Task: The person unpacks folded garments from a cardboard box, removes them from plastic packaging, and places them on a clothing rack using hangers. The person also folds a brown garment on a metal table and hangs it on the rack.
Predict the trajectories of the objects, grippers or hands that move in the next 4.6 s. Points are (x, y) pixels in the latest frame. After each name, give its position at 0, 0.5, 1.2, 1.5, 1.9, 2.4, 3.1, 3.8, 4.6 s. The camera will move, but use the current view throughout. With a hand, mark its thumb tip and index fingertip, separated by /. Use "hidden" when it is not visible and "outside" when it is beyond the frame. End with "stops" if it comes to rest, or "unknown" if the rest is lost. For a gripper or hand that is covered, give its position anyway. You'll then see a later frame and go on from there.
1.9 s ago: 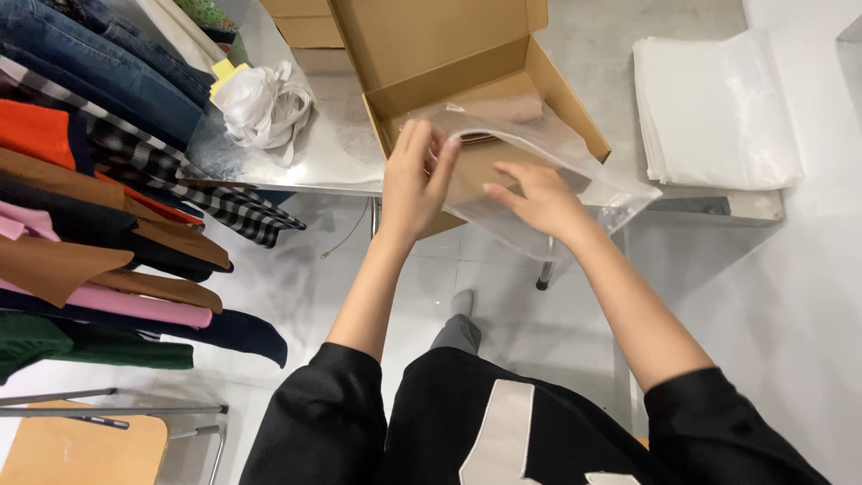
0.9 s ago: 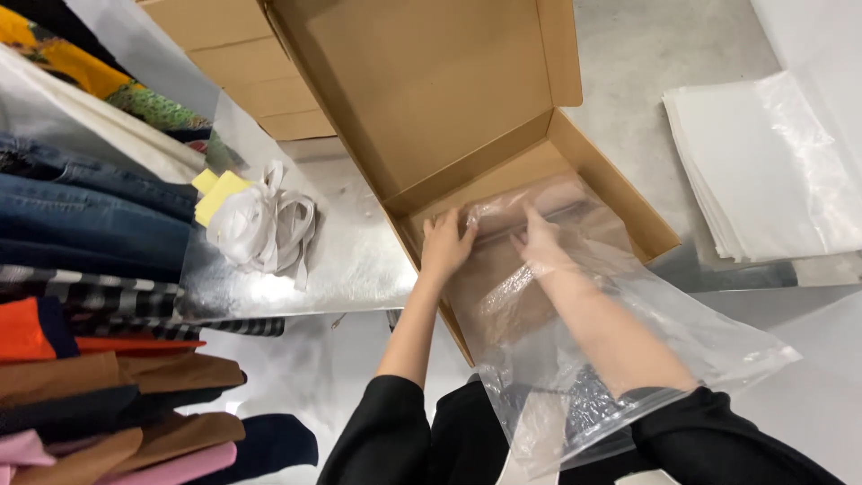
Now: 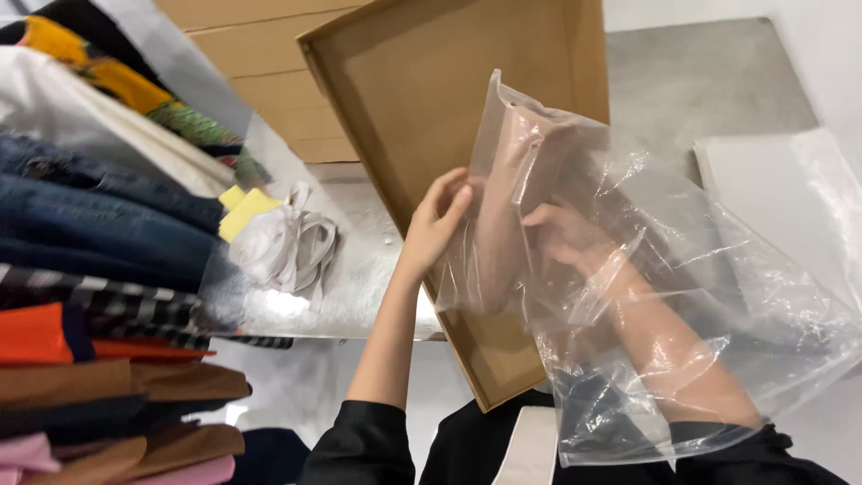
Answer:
clear plastic zip bag: (640, 283) (589, 233) (556, 233) (557, 231) (478, 203) (467, 228) (451, 218) (452, 231) (484, 219)
tan long-sleeved top: (512, 202) (476, 215) (488, 213) (514, 205) (553, 173) (660, 155) (716, 109) (765, 140) outside
left hand: (468, 186)/(463, 164) (452, 241)/(435, 230) (399, 267)/(400, 266) (404, 263)/(408, 262) (362, 298)/(369, 294) (371, 328)/(379, 320) (381, 344)/(392, 337) (400, 336)/(367, 341) outside
right hand: (517, 220)/(504, 190) (475, 204)/(448, 183) (486, 195)/(476, 186) (517, 189)/(510, 185) (551, 148)/(557, 155) (651, 139)/(655, 122) (707, 123)/(726, 62) (746, 125)/(768, 87) (402, 437)/(357, 407)

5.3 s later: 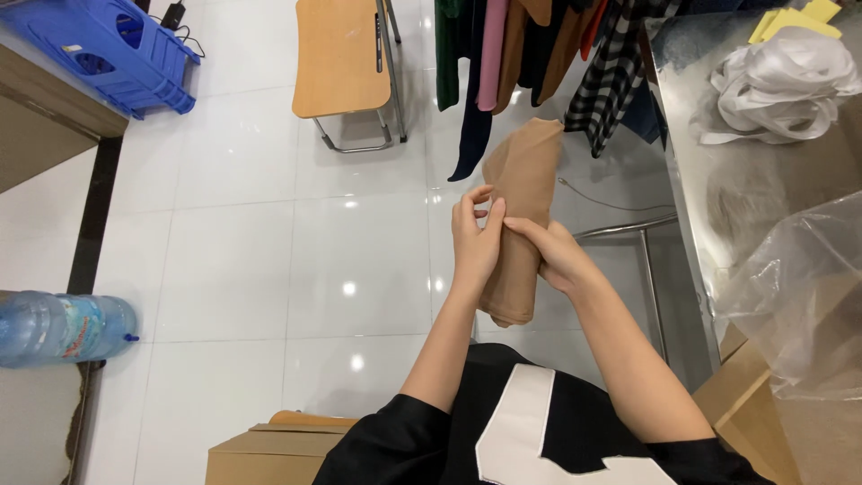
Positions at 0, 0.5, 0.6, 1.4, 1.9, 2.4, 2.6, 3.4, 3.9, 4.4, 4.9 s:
tan long-sleeved top: (519, 218) (496, 210) (495, 212) (499, 229) (493, 214) (510, 179) (498, 183) (497, 168) (476, 133) (420, 23) outside
left hand: (500, 201)/(491, 189) (503, 186)/(482, 179) (500, 186)/(483, 178) (514, 198)/(481, 195) (472, 174)/(497, 189) (472, 150)/(484, 154) (492, 151)/(512, 160) (490, 146)/(484, 123) (470, 81)/(471, 86) outside outside
right hand: (502, 212)/(503, 211) (517, 200)/(509, 202) (512, 201)/(506, 208) (494, 216)/(498, 201) (498, 204)/(498, 184) (583, 173)/(583, 150) (506, 184)/(508, 175) (492, 158)/(505, 151) (485, 68)/(487, 58) outside outside

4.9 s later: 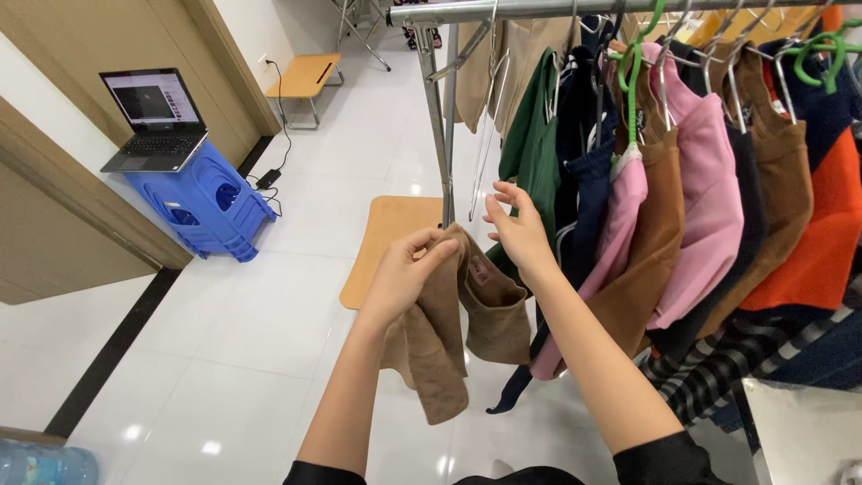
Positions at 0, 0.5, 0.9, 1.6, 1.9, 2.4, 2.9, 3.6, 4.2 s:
tan long-sleeved top: (451, 317) (458, 311) (478, 324) (456, 394) (438, 406) (444, 370) (460, 357) (495, 391) (508, 397)
white wire hanger: (488, 121) (515, 108) (549, 192) (542, 334) (580, 367) (510, 331) (535, 349) (499, 350) (468, 330)
left hand: (453, 246)/(454, 248) (447, 216)/(450, 217) (463, 244)/(467, 252) (450, 350)/(443, 353) (424, 357)/(427, 360) (402, 327)/(409, 324) (382, 296)/(383, 293) (390, 303)/(387, 298) (405, 306)/(405, 307)
right hand: (489, 197)/(495, 187) (494, 181)/(501, 154) (510, 277)/(492, 270) (578, 360)/(557, 343) (606, 374)/(580, 388) (533, 317)/(505, 341) (550, 327)/(524, 337) (490, 313)/(479, 327) (452, 287)/(445, 317)

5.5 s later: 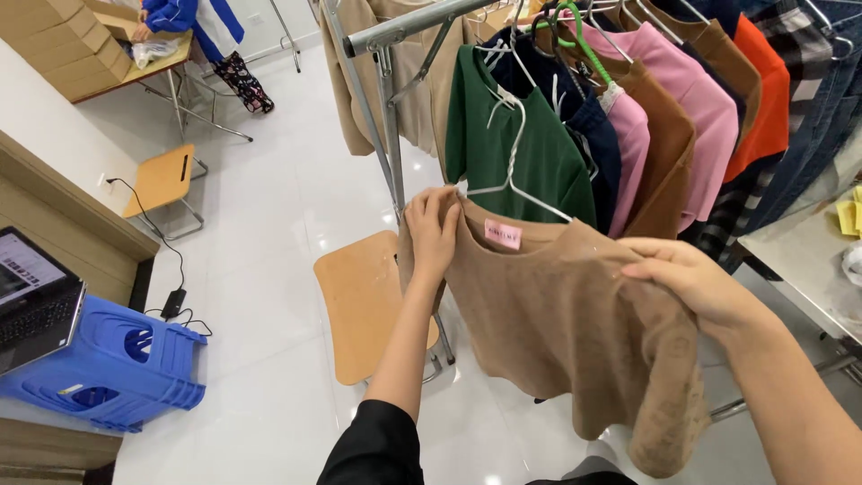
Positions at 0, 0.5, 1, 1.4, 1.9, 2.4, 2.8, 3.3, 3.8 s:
tan long-sleeved top: (566, 317) (498, 172) (522, 182) (555, 184) (790, 344) stops
white wire hanger: (512, 191) (488, 62) (517, 82) (517, 82) hidden hidden hidden hidden hidden
left hand: (453, 206)/(455, 190) (505, 201)/(494, 173) (525, 259)/(533, 246) (647, 298)/(655, 288) outside outside outside outside outside
right hand: (619, 272)/(590, 261) (509, 130)/(498, 110) (560, 232)/(563, 219) (681, 326)/(677, 322) outside outside outside outside outside

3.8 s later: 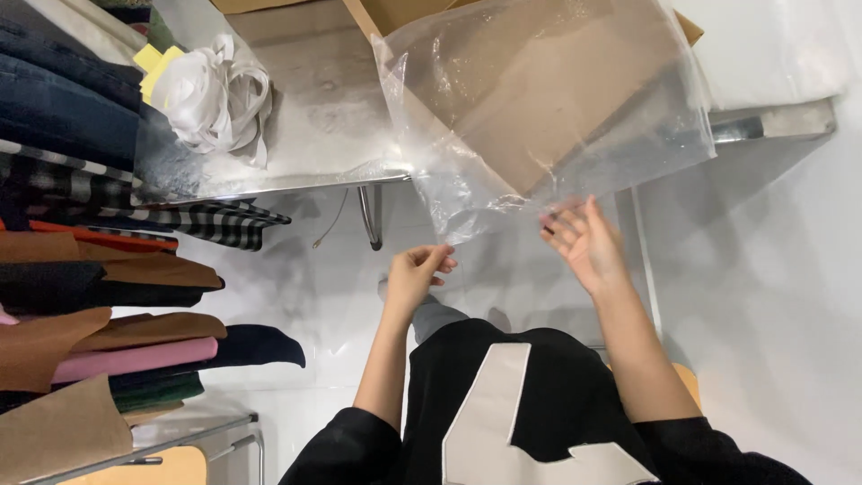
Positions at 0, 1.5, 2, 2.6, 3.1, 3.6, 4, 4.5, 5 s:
clear plastic zip bag: (545, 115) (577, 180) (550, 164) (573, 157) (583, 165) (588, 165) (569, 176) (592, 120) (526, 140)
left hand: (449, 248)/(450, 252) (436, 185)/(437, 174) (391, 206)/(399, 203) (368, 247)/(374, 244) (498, 126)/(488, 104) (517, 135)/(500, 144) (459, 142)/(449, 161) (467, 104)/(462, 25) (406, 159)/(418, 167)
right hand: (592, 198)/(571, 202) (608, 281)/(594, 270) (633, 210)/(623, 199) (675, 186)/(668, 181) (661, 217)/(656, 209) (697, 226)/(691, 219) (722, 204)/(713, 201) (791, 118)/(805, 74) (624, 107)/(629, 100)

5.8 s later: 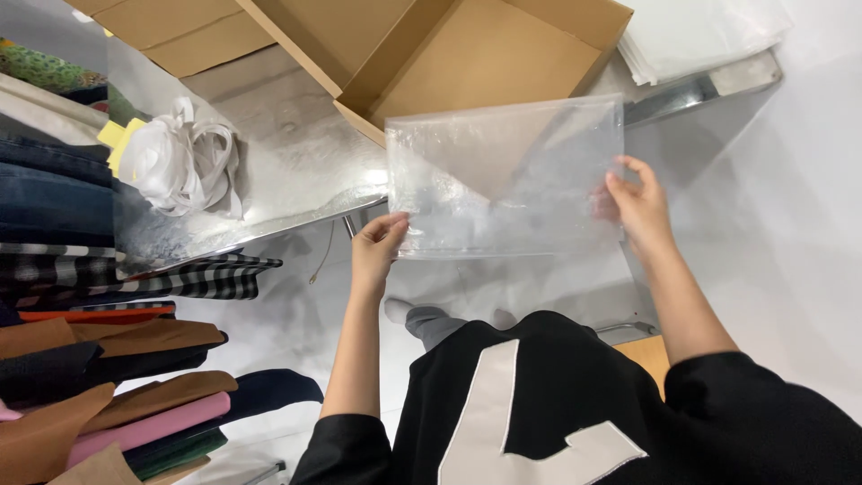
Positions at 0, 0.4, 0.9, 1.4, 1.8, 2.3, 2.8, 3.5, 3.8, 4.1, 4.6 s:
clear plastic zip bag: (505, 182) (505, 185) (641, 136) outside outside outside outside outside stops
open cardboard box: (424, 54) (424, 54) (424, 54) (424, 54) (424, 54) (424, 54) (424, 54) (424, 54) outside outside outside
left hand: (405, 223)/(402, 217) (403, 240)/(401, 214) (494, 162)/(488, 95) outside outside outside outside/(628, 15) outside (430, 117)/(397, 105) (479, 167)/(441, 191) (430, 153)/(419, 175)
right hand: (606, 174)/(616, 161) (589, 208)/(577, 224) (687, 209)/(682, 200) (806, 19)/(801, 10) (689, 34)/(681, 48) (679, 47)/(672, 63) outside outside outside outside outside

